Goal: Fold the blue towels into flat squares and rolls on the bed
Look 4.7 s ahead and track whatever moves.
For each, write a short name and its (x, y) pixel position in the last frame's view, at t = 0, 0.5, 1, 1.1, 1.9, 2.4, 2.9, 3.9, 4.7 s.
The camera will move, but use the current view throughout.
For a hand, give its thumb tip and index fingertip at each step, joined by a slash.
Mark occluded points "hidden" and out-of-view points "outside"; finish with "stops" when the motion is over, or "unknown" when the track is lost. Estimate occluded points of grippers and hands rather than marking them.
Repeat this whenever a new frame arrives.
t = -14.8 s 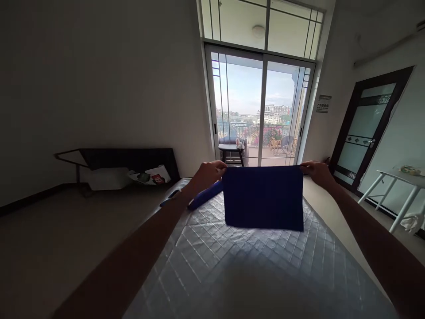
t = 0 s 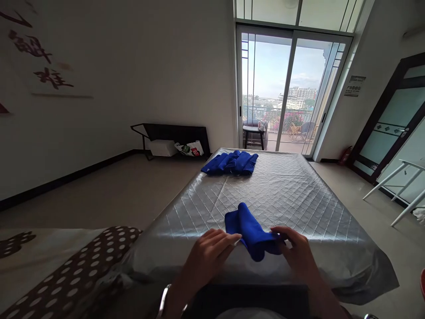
blue towel: (251, 232) (227, 231) (237, 241) (244, 235) (251, 197) (256, 205) (251, 205) stops
right hand: (279, 241)/(269, 230) (344, 215)/(341, 211) (354, 201)/(347, 199) (337, 186)/(335, 191) (319, 208)/(316, 212) (327, 224)/(323, 225) (248, 191)/(247, 186) (303, 188)/(305, 185) (289, 189)/(291, 184)

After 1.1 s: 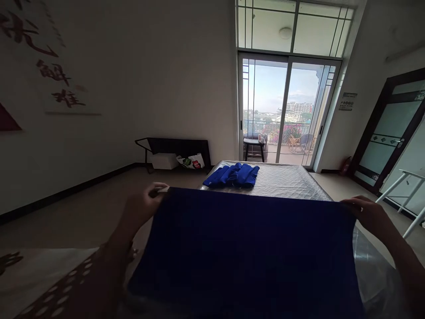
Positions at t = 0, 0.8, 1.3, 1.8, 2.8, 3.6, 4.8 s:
blue towel: (249, 253) (255, 211) (259, 218) (254, 219) stops
left hand: (167, 189)/(166, 190) (193, 227)/(194, 225) (182, 248)/(188, 239) (237, 200)/(236, 196) (221, 199)/(217, 194) (216, 200)/(214, 195) (223, 199)/(221, 193)
right hand: (342, 198)/(339, 203) (324, 222)/(322, 226) (334, 239)/(330, 240) (251, 204)/(249, 199) (306, 200)/(308, 196) (292, 202)/(293, 196) (291, 198)/(292, 193)

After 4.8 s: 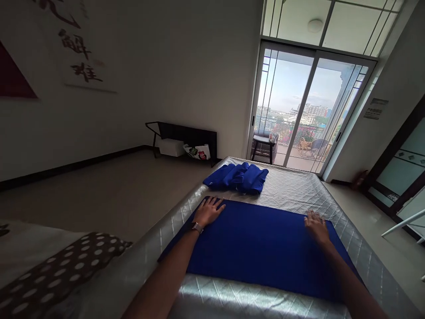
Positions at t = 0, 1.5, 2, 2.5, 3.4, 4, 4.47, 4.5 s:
right hand: (305, 217)/(305, 210) (255, 215)/(257, 206) (311, 227)/(313, 221) (313, 220)/(314, 213) (318, 230)/(322, 225) (238, 239)/(247, 223) (329, 258)/(334, 247) (334, 260)/(339, 249)

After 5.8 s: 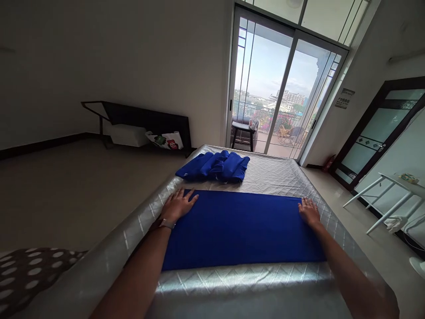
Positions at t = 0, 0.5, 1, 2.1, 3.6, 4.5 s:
blue towel: (239, 228) (239, 228) (239, 228) (239, 228) (239, 228) (248, 232)
right hand: (299, 203)/(302, 197) (255, 204)/(257, 195) (300, 204)/(303, 198) (285, 204)/(288, 199) (300, 202)/(300, 197) (304, 198)/(301, 197)

